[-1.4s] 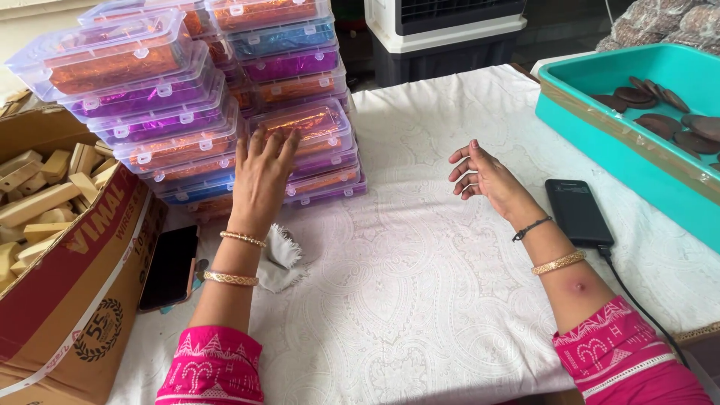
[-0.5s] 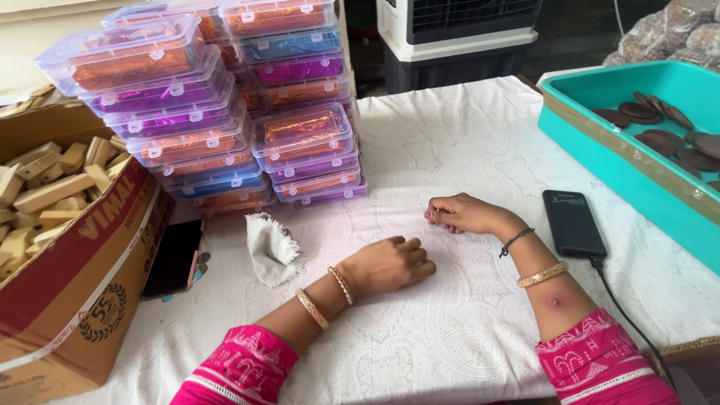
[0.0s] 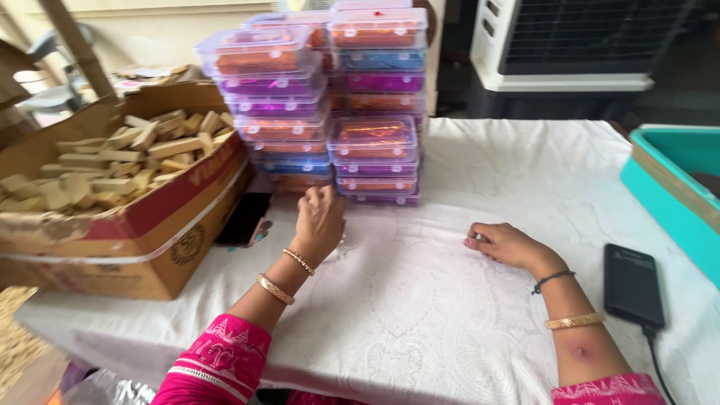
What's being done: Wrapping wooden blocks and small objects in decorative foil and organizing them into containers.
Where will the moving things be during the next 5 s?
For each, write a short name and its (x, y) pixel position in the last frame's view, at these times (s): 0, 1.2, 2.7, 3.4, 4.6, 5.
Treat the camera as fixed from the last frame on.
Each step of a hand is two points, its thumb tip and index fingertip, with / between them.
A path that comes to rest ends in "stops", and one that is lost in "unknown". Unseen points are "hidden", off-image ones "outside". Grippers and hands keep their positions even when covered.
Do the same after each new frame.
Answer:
white cloth rag: (340, 237) (429, 263) (430, 265) (501, 198) (449, 210) (437, 201)
pale wooden block: hidden hidden (116, 119) (439, 227) (433, 207) (442, 209)
pale wooden block: hidden hidden (135, 166) (391, 255) (421, 264) (421, 264)
left hand: (344, 224)/(341, 207) (151, 193)/(124, 192) (133, 140)/(118, 117) (415, 232)/(419, 219) (437, 230)/(435, 204) (423, 207)/(422, 219)
right hand: (463, 245)/(473, 250) (436, 250)/(429, 242) (439, 251)/(435, 244) (507, 195)/(511, 187) (440, 210)/(448, 222) (425, 225)/(434, 205)

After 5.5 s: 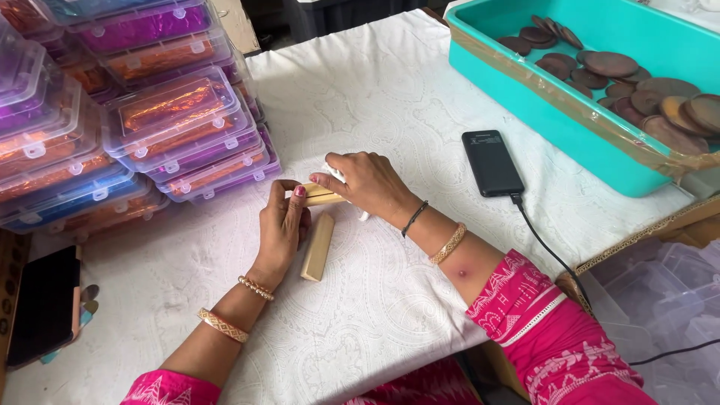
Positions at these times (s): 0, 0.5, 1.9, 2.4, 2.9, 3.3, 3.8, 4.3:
white cloth rag: (340, 180) (359, 185) (292, 233) (329, 229) (361, 204) (375, 192) (298, 193) (346, 174)
pale wooden block: (319, 195) (311, 189) (291, 198) (291, 198) (291, 198) (291, 198) (304, 202) (315, 205)
pale wooden block: (317, 247) (317, 247) (250, 188) (278, 209) (315, 237) (317, 226) (316, 206) (315, 183)
left hand: (300, 188)/(304, 194) (312, 203)/(285, 185) (247, 186)/(247, 163) (264, 181)/(273, 158) (328, 212)/(317, 201) (322, 252)/(308, 210) (319, 212)/(291, 181) (296, 186)/(297, 182)
right hand: (311, 181)/(341, 179) (326, 166)/(350, 164) (286, 219)/(272, 190) (292, 211)/(293, 208) (328, 188)/(320, 172) (342, 169)/(350, 168) (288, 196)/(281, 163) (318, 183)/(319, 157)

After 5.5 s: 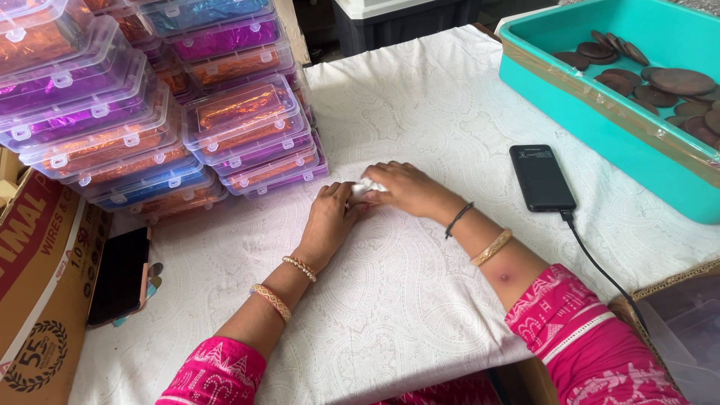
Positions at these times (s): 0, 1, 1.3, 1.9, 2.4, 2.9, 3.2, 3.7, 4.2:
white cloth rag: (367, 187) (395, 148) (390, 161) (383, 182) (403, 162) (406, 160) (386, 169) (330, 203) (258, 221)
pale wooden block: hidden (374, 187) (373, 184) (371, 177) (349, 181) stops
pale wooden block: hidden (365, 178) (365, 175) (364, 168) (347, 172) stops
left hand: (362, 211)/(353, 194) (361, 199)/(353, 189) (351, 196)/(354, 193) (360, 193)/(348, 176) (349, 194)/(340, 172) (346, 200)/(336, 170) (359, 200)/(351, 167) (322, 215)/(328, 200) (239, 247)/(224, 218)
right hand: (366, 198)/(368, 182) (392, 147)/(390, 130) (349, 204)/(335, 181) (405, 141)/(387, 148) (414, 128)/(399, 131) (418, 122)/(400, 135) (406, 126)/(373, 137) (378, 159)/(336, 180) (375, 152)/(342, 178)

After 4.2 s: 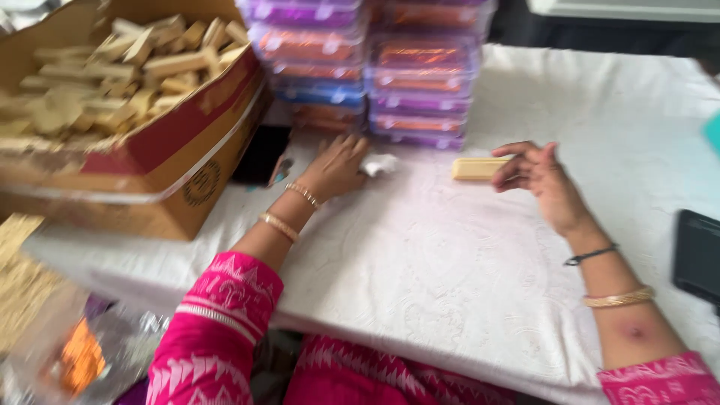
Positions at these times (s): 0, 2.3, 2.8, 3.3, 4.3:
white cloth rag: (379, 165) (367, 142) stops
orange and silver foil sheet: hidden (134, 331) (80, 317) (121, 284) (475, 207)
left hand: (365, 178)/(365, 147) (128, 309)/(127, 297) (95, 280)/(102, 284) (160, 281)/(161, 264) (454, 166)/(466, 165)

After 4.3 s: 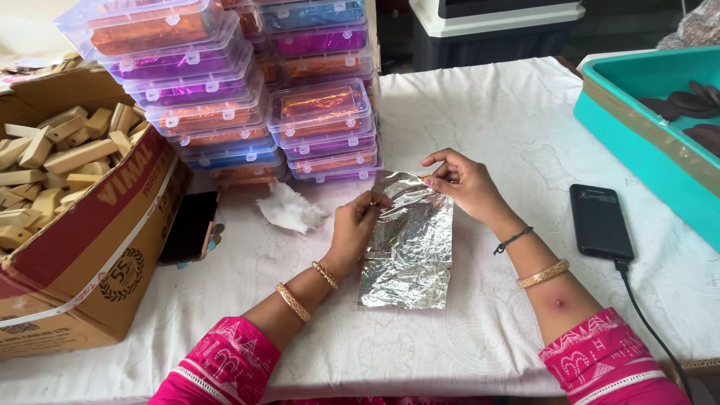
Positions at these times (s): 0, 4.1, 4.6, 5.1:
orange and silver foil sheet: (407, 242) hidden hidden outside
blue and silver foil sheet: hidden outside outside (353, 303)
left hand: (378, 207)/(388, 203) outside (210, 332)/(198, 327) (368, 219)/(361, 210)

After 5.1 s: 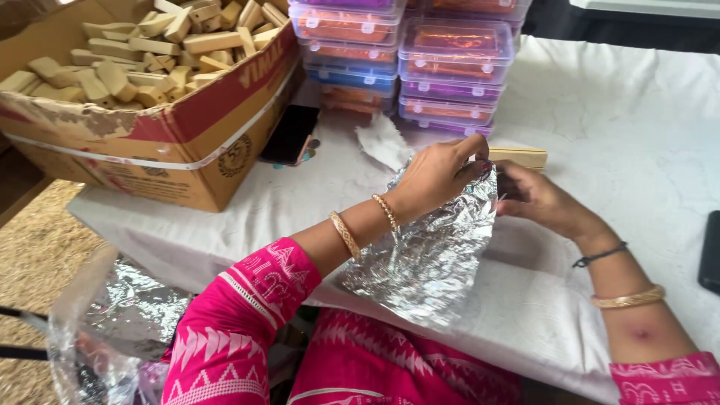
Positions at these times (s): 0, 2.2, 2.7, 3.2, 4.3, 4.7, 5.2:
blue and silver foil sheet: (433, 247) hidden hidden hidden (363, 290) (366, 292) (373, 292)
crumpled blue foil sheet: hidden (191, 331) (182, 309) (160, 301) (311, 371) (326, 380) (337, 377)
left hand: (484, 167)/(478, 156) (197, 327)/(176, 325) (170, 306)/(176, 304) (129, 291)/(128, 302) (240, 356)/(244, 339) (177, 366)/(168, 356) (175, 350)/(176, 337)

